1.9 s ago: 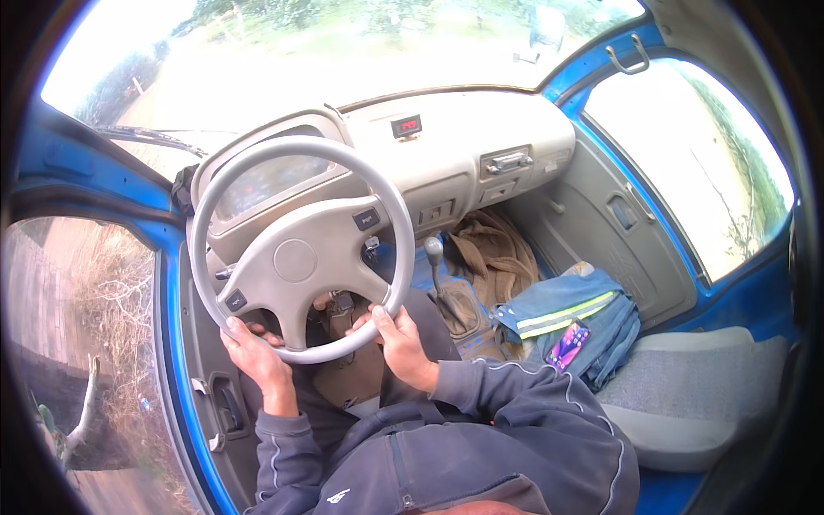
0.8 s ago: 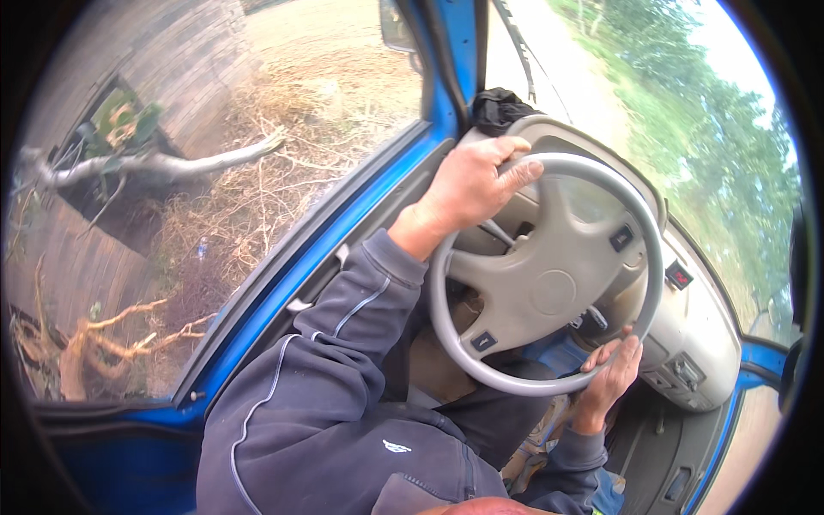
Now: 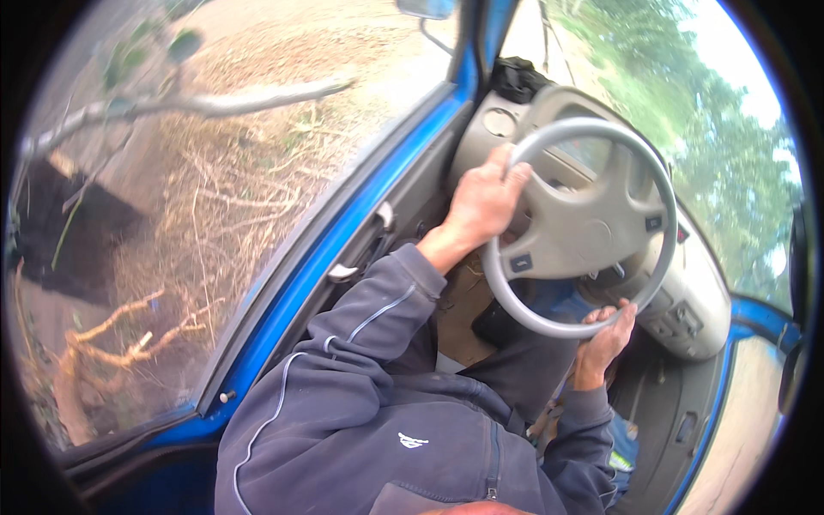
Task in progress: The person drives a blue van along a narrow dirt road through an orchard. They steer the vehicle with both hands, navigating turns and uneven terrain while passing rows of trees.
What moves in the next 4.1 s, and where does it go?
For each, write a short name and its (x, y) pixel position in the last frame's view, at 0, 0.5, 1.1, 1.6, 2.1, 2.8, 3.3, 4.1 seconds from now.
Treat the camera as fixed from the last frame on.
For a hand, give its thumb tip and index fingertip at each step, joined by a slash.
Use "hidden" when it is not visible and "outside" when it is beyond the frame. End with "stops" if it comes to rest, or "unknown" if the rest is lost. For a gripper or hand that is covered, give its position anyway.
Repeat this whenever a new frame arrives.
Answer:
gray steering wheel: (582, 232) (600, 237) (588, 221) (578, 222) (563, 213) (568, 218) (564, 225) (578, 230)
gear lever with gray knob: (626, 294) (626, 294) (626, 294) (626, 294) (626, 294) (626, 294) (626, 294) (616, 326)
left hand: (526, 168)/(517, 151) (571, 143)/(558, 132) (552, 149)/(542, 145) (509, 185)/(508, 189) (491, 244)/(492, 245) (480, 203)/(487, 212) (497, 179)/(497, 191) (533, 161)/(527, 170)
right hand: (634, 308)/(622, 301) (689, 255)/(674, 243) (676, 216)/(659, 219) (648, 290)/(638, 284) (642, 228)/(637, 224) (617, 285)/(615, 276) (621, 338)/(615, 341) (600, 333)/(600, 339)

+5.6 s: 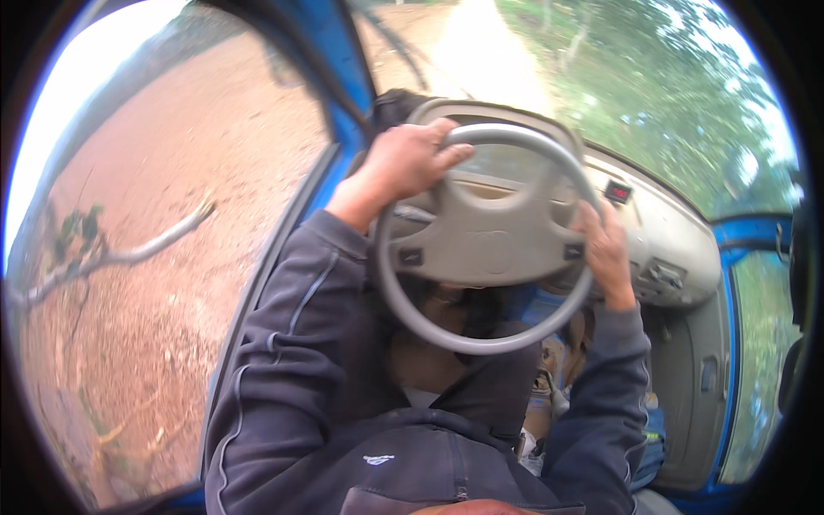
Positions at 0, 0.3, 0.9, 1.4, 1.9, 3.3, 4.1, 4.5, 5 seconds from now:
gray steering wheel: (488, 239) (504, 234) (511, 240) (492, 269) (502, 275) (481, 314) (469, 312) (469, 311) (458, 308)
left hand: (468, 151)/(448, 130) (472, 146)/(454, 144) (489, 163)/(471, 144) (485, 184)/(467, 160) (537, 208)/(515, 174) (512, 220)/(507, 186) (394, 222)/(399, 196) (381, 239)/(384, 218) (386, 215)/(377, 211)
right hand: (586, 208)/(581, 199) (602, 211)/(595, 213) (618, 252)/(616, 242) (597, 299)/(589, 290) (585, 334)/(580, 323) (586, 340)/(591, 321) (555, 356)/(559, 338) (570, 326)/(569, 308) (567, 286)/(563, 268)

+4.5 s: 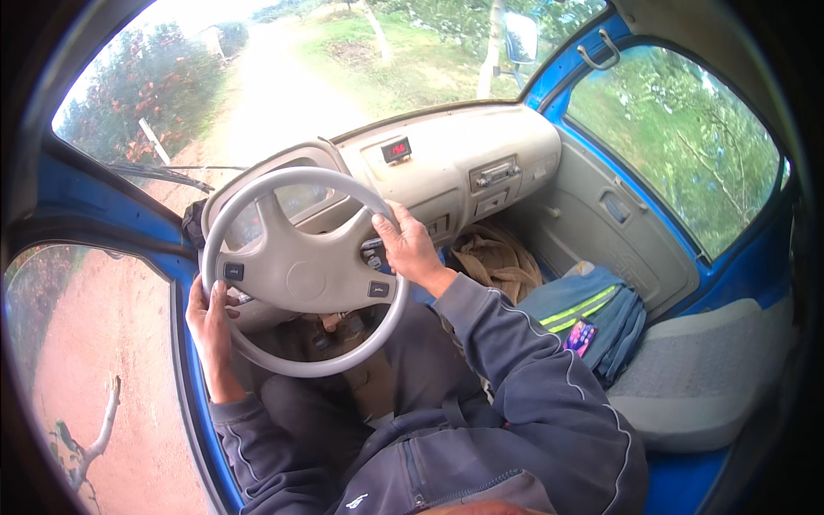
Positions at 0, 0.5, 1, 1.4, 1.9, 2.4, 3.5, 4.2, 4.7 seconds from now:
left hand: (219, 281)/(216, 270) (213, 267)/(211, 271) (229, 268)/(224, 269) (224, 265)/(225, 273) (217, 273)/(223, 274) (203, 280)/(212, 282) (219, 262)/(217, 267) (242, 211)/(232, 215) (245, 213)/(244, 219)
right hand: (378, 218)/(377, 210) (339, 197)/(337, 192) (359, 188)/(358, 183) (371, 201)/(366, 192) (363, 204)/(363, 196) (347, 201)/(342, 195) (398, 261)/(392, 253) (392, 221)/(390, 205) (380, 192)/(375, 201)

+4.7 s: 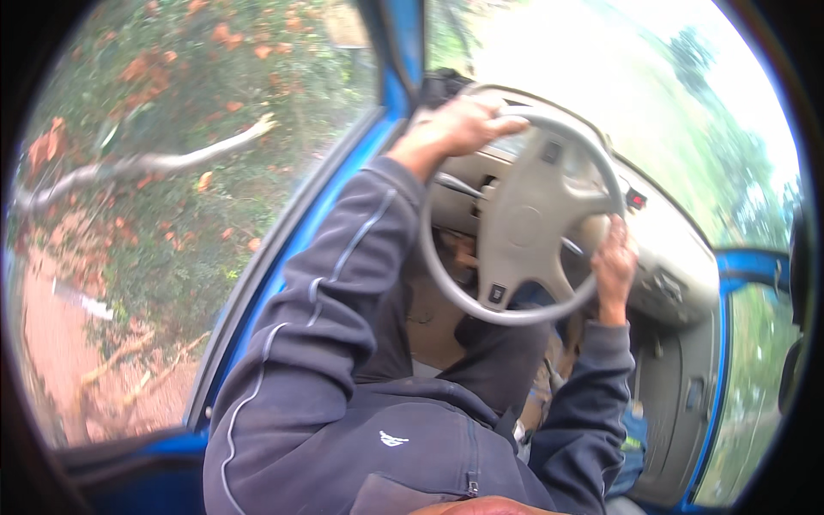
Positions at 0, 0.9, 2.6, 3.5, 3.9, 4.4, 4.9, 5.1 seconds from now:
gray steering wheel: (523, 219) (523, 219) (516, 213) (502, 206) (526, 209) (525, 203) (521, 203) (519, 198)
left hand: (520, 126)/(505, 126) (520, 124)/(497, 128) (500, 123)/(478, 126) (614, 251)/(601, 230) (589, 286)/(589, 283) (618, 262)/(610, 253) (628, 212)/(598, 190) (593, 155)/(567, 143)
right hand: (616, 222)/(604, 221) (621, 218)/(609, 221) (616, 204)/(605, 209) (465, 301)/(454, 301) (493, 292)/(475, 278) (522, 292)/(521, 292) (559, 265)/(560, 260) (588, 232)/(591, 229)

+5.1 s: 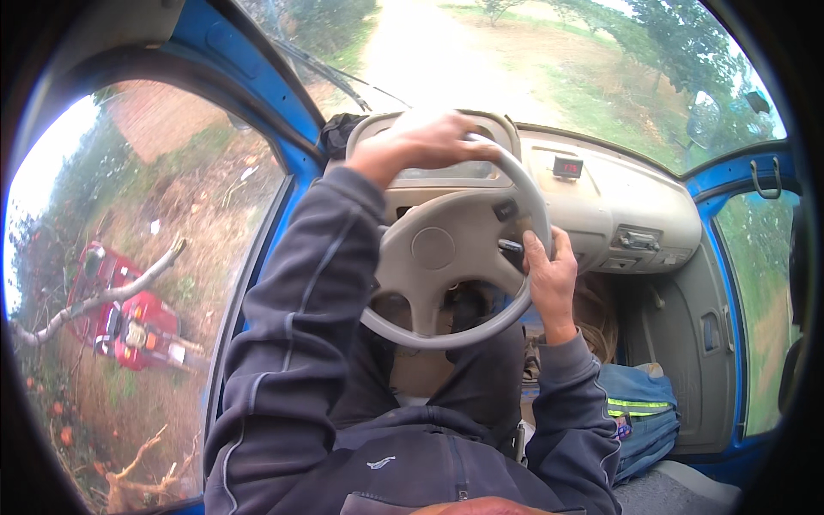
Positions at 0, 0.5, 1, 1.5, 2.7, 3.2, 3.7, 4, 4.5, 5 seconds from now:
gray steering wheel: (440, 241) (449, 214) (458, 196) (443, 183) (437, 164) (434, 159) (434, 157) (430, 155) (439, 155) (436, 152)
left hand: (500, 153)/(469, 150) (383, 272)/(399, 278) (394, 163)/(394, 160) (381, 171)/(384, 175) (383, 155)/(384, 154) (387, 131)/(390, 131) (409, 106)/(412, 104) (403, 109)/(402, 109) (405, 109)/(405, 110) (405, 102)/(406, 104)
right hand: (533, 239)/(537, 231) (508, 279)/(502, 278) (520, 155)/(524, 171) (488, 122)/(496, 141) (507, 153)/(503, 170) (504, 183)/(497, 189) (489, 125)/(496, 129) (500, 151)/(506, 149) (499, 181)/(508, 182) (501, 142)/(507, 148)

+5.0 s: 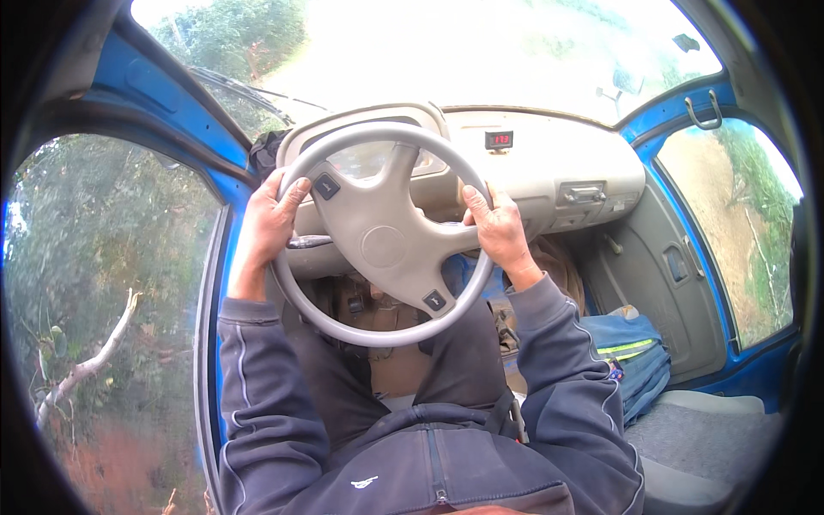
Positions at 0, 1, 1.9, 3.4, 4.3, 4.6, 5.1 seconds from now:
left hand: (307, 180)/(306, 179) (310, 171)/(309, 173) (334, 155)/(322, 147) (298, 275)/(300, 268) (405, 326)/(416, 323) (403, 333)/(418, 332) (330, 323)/(350, 326)
right hand: (467, 191)/(466, 188) (476, 224)/(475, 213) (485, 243)/(482, 238) (487, 171)/(482, 178) (382, 118)/(398, 117) (360, 141)/(367, 128) (414, 149)/(422, 150)

